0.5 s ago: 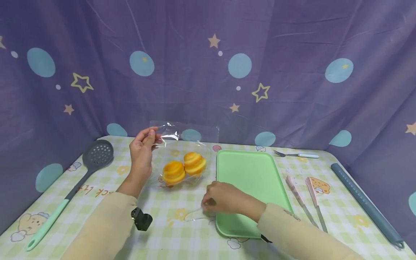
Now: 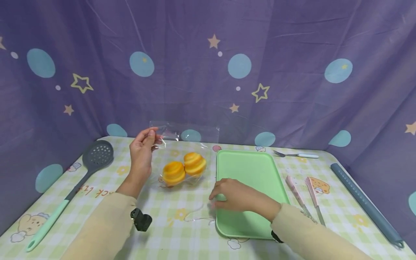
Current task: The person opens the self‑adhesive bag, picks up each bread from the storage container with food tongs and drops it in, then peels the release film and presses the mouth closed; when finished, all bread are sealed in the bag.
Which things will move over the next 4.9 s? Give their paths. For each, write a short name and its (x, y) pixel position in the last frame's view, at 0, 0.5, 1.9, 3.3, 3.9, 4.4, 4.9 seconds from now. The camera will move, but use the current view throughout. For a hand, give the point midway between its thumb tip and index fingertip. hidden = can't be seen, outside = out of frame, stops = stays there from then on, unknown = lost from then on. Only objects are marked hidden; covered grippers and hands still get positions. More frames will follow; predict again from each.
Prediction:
clear plastic bag with two bread rolls: (185, 157) (185, 158) (187, 159) (187, 164) stops
left hand: (150, 129) (150, 131) (148, 130) (152, 137) (153, 136) (153, 140) (156, 140)
right hand: (207, 202) (214, 148) (209, 139) (212, 145) (213, 141) stops

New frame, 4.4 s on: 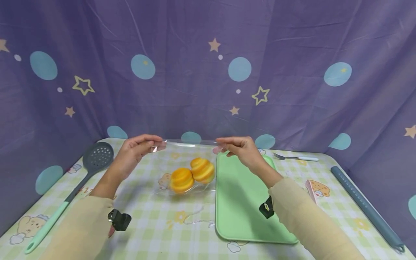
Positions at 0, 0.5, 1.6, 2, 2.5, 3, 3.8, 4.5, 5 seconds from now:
right hand: (215, 143) (216, 142) (217, 143) (218, 143) (218, 142) (220, 146) (185, 138) (160, 144) (165, 147)

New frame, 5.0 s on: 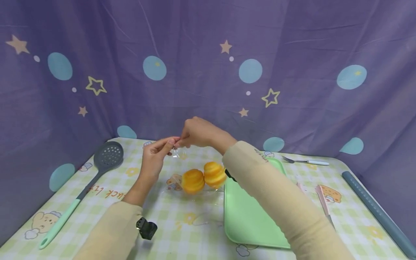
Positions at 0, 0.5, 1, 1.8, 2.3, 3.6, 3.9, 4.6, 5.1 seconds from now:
right hand: (176, 148) (184, 151) (191, 152) (206, 157) (213, 158) (224, 159) (226, 159) (226, 157) (221, 154)

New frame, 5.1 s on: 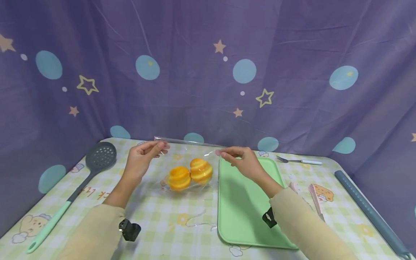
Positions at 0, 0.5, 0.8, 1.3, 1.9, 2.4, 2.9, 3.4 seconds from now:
clear plastic bag with two bread rolls: (190, 167) (187, 164) (184, 165) (177, 182) (175, 186) (174, 189) stops
left hand: (160, 144) (153, 139) (146, 137) (145, 146) (150, 152) (149, 157) (161, 176) (159, 181)
right hand: (215, 154) (213, 150) (211, 148) (205, 159) (198, 166) (196, 170) (190, 193) (192, 192)

